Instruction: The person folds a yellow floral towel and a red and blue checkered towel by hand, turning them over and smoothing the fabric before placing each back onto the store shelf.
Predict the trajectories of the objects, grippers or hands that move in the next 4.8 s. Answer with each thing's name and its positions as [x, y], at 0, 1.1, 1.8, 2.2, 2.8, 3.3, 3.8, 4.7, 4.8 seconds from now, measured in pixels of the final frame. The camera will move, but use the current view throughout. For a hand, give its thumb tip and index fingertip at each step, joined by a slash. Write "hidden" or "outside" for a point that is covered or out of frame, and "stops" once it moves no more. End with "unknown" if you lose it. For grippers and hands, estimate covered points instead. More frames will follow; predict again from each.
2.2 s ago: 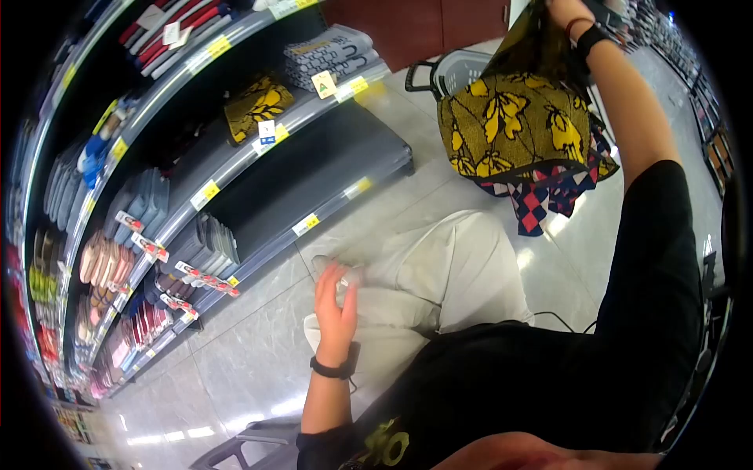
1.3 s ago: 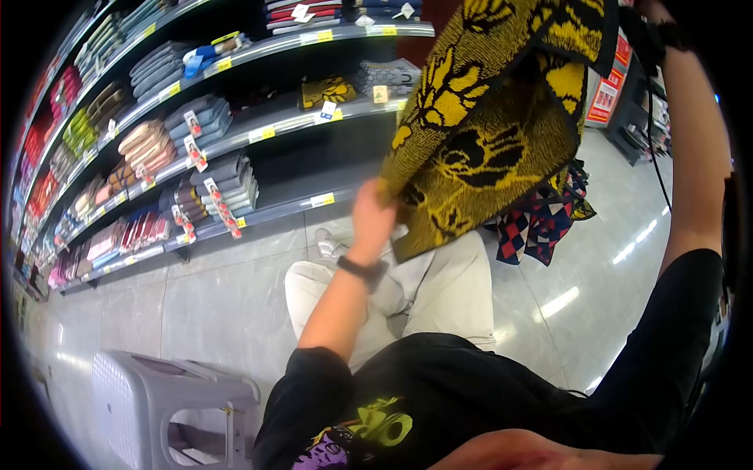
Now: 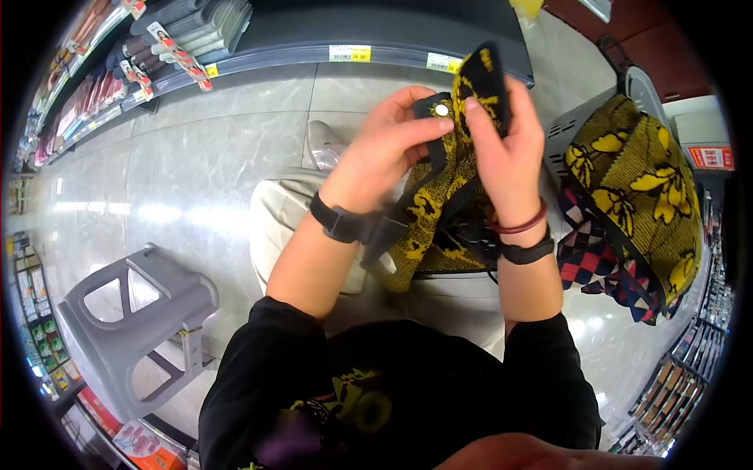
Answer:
yellow floral towel: [447, 194] [431, 172] [455, 200] [452, 194] [443, 203] [440, 206] [439, 212] [510, 144] [504, 143]
left hand: [444, 117]/[438, 99] [411, 103]/[418, 103] [433, 127]/[434, 120] [441, 137]/[439, 125] [452, 146]/[447, 130] [455, 156]/[444, 141] [464, 172]/[449, 151] [465, 152]/[445, 139] [457, 158]/[442, 146]
right hand: [481, 100]/[485, 76] [447, 175]/[437, 136] [469, 256]/[452, 248] [486, 144]/[476, 132] [453, 130]/[449, 119] [460, 120]/[460, 111] [464, 115]/[469, 109] [605, 75]/[610, 75] [598, 71]/[602, 73]

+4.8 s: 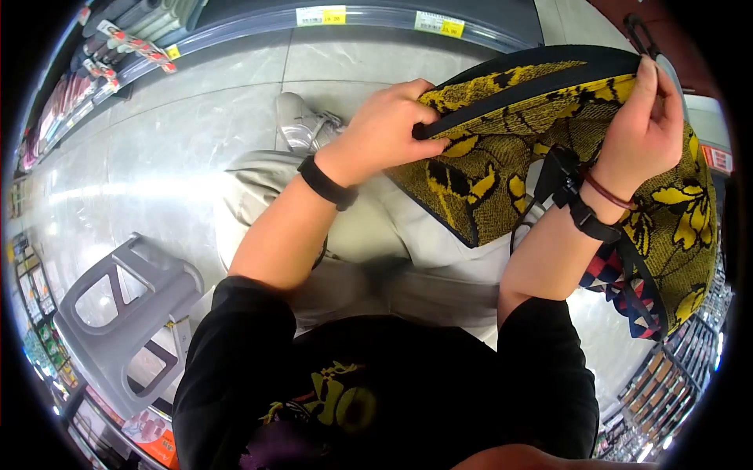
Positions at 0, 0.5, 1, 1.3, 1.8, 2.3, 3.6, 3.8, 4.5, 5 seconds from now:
yellow floral towel: [512, 135] [505, 130] [516, 148] [514, 116] [499, 92] [486, 79] [482, 57] [477, 55] [271, 226] [273, 321]
left hand: [448, 146]/[429, 129] [432, 163]/[426, 145] [422, 196]/[414, 189] [418, 114]/[406, 116] [410, 74]/[402, 54] [381, 54]/[357, 44] [295, 20]/[299, 9] [301, 19]/[301, 7] [84, 273]/[69, 266] [207, 394]/[199, 386]
right hand: [648, 63]/[649, 65] [671, 86]/[668, 89] [669, 94]/[660, 87] [673, 103]/[664, 96] [675, 106]/[667, 99] [672, 97]/[662, 88] [653, 79]/[636, 56] [651, 79]/[636, 58] [616, 203]/[617, 189] [425, 390]/[417, 381]

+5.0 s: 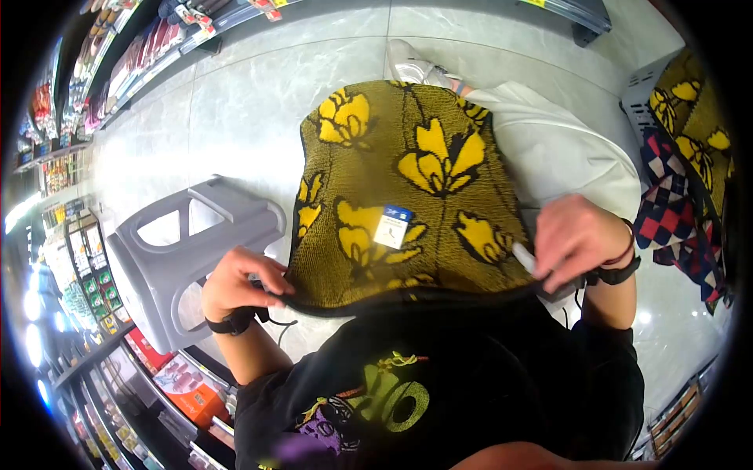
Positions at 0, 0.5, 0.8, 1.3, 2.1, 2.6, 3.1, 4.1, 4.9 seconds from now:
yellow floral towel: [400, 194] [411, 178] [412, 170] [415, 171] [408, 180] [409, 173] [398, 73] [394, 245] [388, 165]
left hand: [282, 302]/[275, 290] [336, 236]/[333, 219] [344, 231]/[334, 216] [325, 201]/[324, 188] [323, 96]/[331, 94] [317, 98]/[326, 97] [160, 45]/[163, 30] [281, 342]/[283, 337] [270, 157]/[271, 145]
right hand: [549, 289]/[543, 274] [478, 134]/[484, 149] [496, 102]/[493, 104] [494, 98]/[502, 69] [452, 97]/[447, 87] [486, 93]/[486, 88] outside [544, 319]/[547, 309] [484, 93]/[481, 89]

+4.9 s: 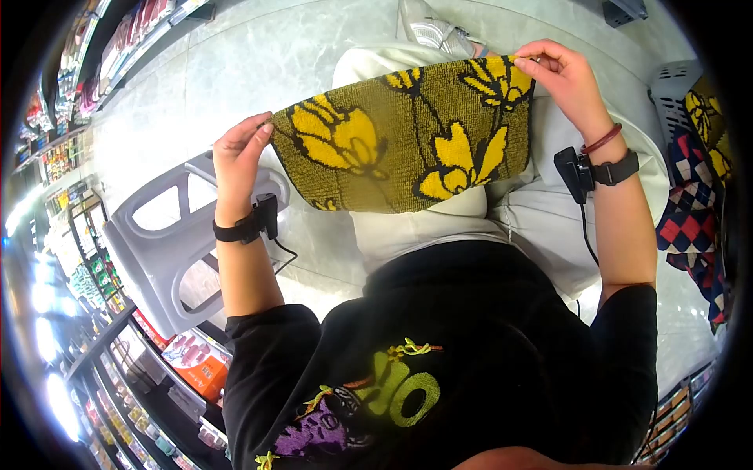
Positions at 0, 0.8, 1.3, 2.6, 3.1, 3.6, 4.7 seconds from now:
yellow floral towel: [406, 139] [415, 138] [417, 138] [449, 122] [472, 110] [423, 100] [414, 107]
left hand: [267, 129]/[269, 115] [382, 186]/[351, 135] [321, 151]/[339, 145] [437, 122]/[440, 80] [446, 147]/[443, 109] [363, 116]/[384, 81] [404, 147]/[398, 114]
right hand: [521, 64]/[516, 58] [471, 145]/[475, 99] [510, 131]/[504, 114] [460, 168]/[471, 72] [465, 192]/[439, 116] [483, 149]/[496, 84] [493, 133]/[490, 105]

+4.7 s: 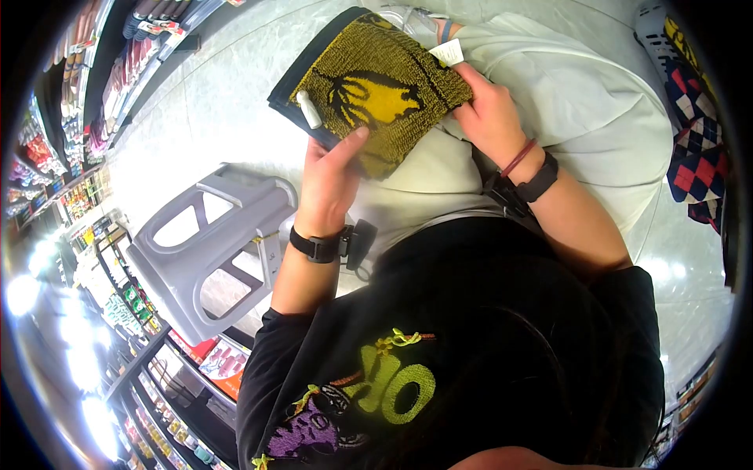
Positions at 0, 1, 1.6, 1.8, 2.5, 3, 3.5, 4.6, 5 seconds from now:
yellow floral towel: [367, 92] [351, 108] [343, 101] [343, 101] [342, 114] [331, 91] hidden hidden outside
left hand: [361, 131]/[353, 102] [362, 141]/[325, 84] [407, 131]/[372, 83] [408, 128]/[371, 79] [305, 158]/[315, 148] [276, 165]/[263, 129] unknown
right hand: [457, 100]/[447, 73] [445, 100]/[430, 92] [438, 104]/[418, 93] [436, 104]/[417, 93] [397, 71]/[396, 73] [414, 78]/[391, 48] unknown

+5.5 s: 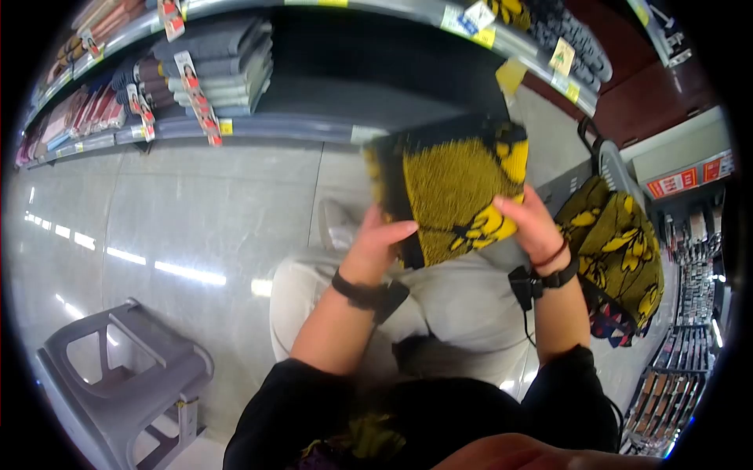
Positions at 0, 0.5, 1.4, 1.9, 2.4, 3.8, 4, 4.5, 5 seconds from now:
yellow floral towel: [449, 188] [489, 65] outside outside outside outside outside outside hidden
yellow floral towel: [614, 253] [614, 253] [614, 253] [614, 253] [614, 253] hidden [719, 246] [638, 222] [560, 268]
left hand: [417, 228]/[423, 177] [417, 205]/[389, 151] [425, 209]/[414, 160] [427, 212]/[422, 169] [425, 213]/[420, 172] unknown
right hand: [495, 200]/[484, 177] [540, 91]/[543, 60] outside outside [578, 107]/[581, 91] unknown

